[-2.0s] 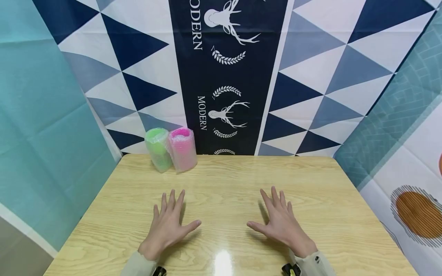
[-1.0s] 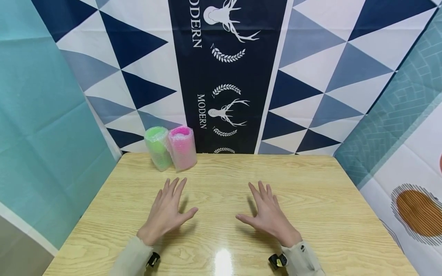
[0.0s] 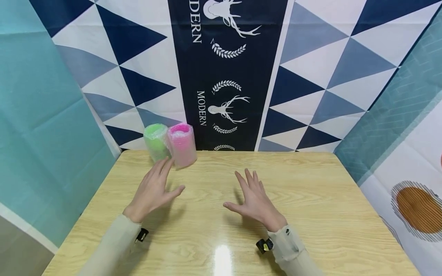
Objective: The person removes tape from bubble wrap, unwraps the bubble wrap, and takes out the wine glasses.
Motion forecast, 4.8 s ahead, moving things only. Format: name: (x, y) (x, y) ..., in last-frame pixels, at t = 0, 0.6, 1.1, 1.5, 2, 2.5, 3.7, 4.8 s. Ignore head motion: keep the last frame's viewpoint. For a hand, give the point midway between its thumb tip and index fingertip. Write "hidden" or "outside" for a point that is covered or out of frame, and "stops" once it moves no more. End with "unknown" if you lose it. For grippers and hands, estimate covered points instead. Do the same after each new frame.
left hand: (185, 173) (184, 161) (182, 153) (186, 150) (191, 145) (186, 141) (189, 138) (190, 140)
right hand: (237, 188) (230, 182) (226, 172) (224, 166) (219, 161) (215, 157) (215, 163) (219, 164)

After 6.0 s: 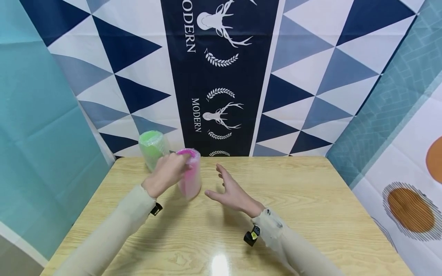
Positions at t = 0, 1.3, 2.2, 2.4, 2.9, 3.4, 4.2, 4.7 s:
pink plastic wine glass: (189, 172) (200, 182) (201, 179) (201, 179) (201, 179) (205, 183) (210, 187) (211, 188)
clear bubble wrap sheet: (191, 176) (203, 184) (203, 181) (203, 181) (203, 182) (208, 186) (212, 189) (215, 191)
left hand: (198, 166) (212, 175) (209, 180) (208, 180) (209, 180) (214, 185) (217, 188) (216, 190)
right hand: (218, 177) (211, 178) (215, 176) (216, 177) (221, 183) (224, 191) (229, 197) (234, 200)

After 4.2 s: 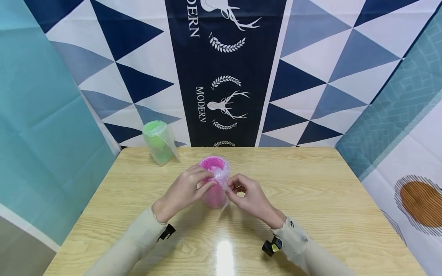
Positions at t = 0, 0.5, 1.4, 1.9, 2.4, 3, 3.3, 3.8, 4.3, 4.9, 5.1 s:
pink plastic wine glass: (215, 180) (216, 181) (212, 182) (213, 183) (217, 186) (221, 192) stops
clear bubble wrap sheet: (217, 182) (220, 184) (221, 184) (218, 188) (219, 194) (222, 201) (223, 200) (222, 198) stops
left hand: (222, 181) (221, 183) (215, 184) (219, 182) (217, 185) (220, 193) (221, 193) (221, 194) (222, 192) (225, 193) (226, 192)
right hand: (234, 190) (239, 193) (247, 190) (237, 198) (235, 198) (232, 191) (227, 196) (233, 192) (237, 187) (233, 187) (232, 188)

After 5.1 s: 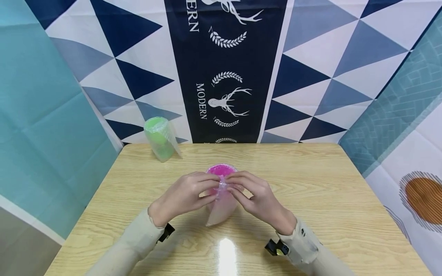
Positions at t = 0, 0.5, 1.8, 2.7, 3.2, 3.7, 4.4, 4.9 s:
left hand: (227, 191) (225, 189) (224, 187) (217, 190) (222, 191) (226, 196) (227, 193) (221, 189)
right hand: (233, 186) (236, 184) (243, 183) (256, 183) (253, 187) (250, 188) (242, 185) (246, 190)

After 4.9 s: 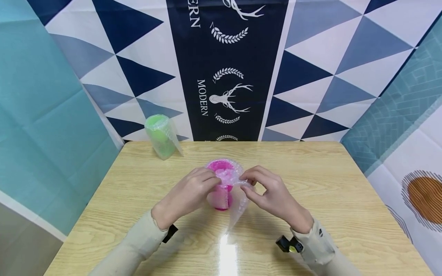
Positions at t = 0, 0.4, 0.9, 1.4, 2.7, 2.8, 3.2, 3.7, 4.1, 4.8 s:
right hand: (249, 185) (251, 186) (254, 187) (248, 194) (242, 194) (242, 195) (241, 194) (245, 190) (241, 192) (237, 196)

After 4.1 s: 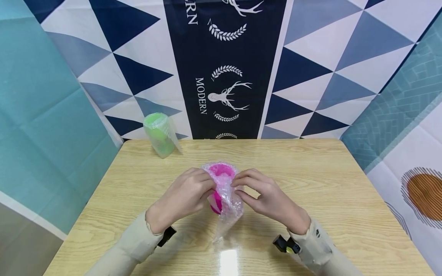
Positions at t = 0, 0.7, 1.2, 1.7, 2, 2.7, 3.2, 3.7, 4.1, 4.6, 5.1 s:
clear bubble wrap sheet: (227, 195) (228, 196) (229, 195) (231, 194) (232, 193) (234, 191) (235, 188) (234, 185) (232, 184) (226, 181) (227, 181)
right hand: (240, 191) (236, 196) (239, 194) (244, 194) (246, 194) (252, 189) (256, 187) (257, 180) (247, 180) (240, 188) (243, 187)

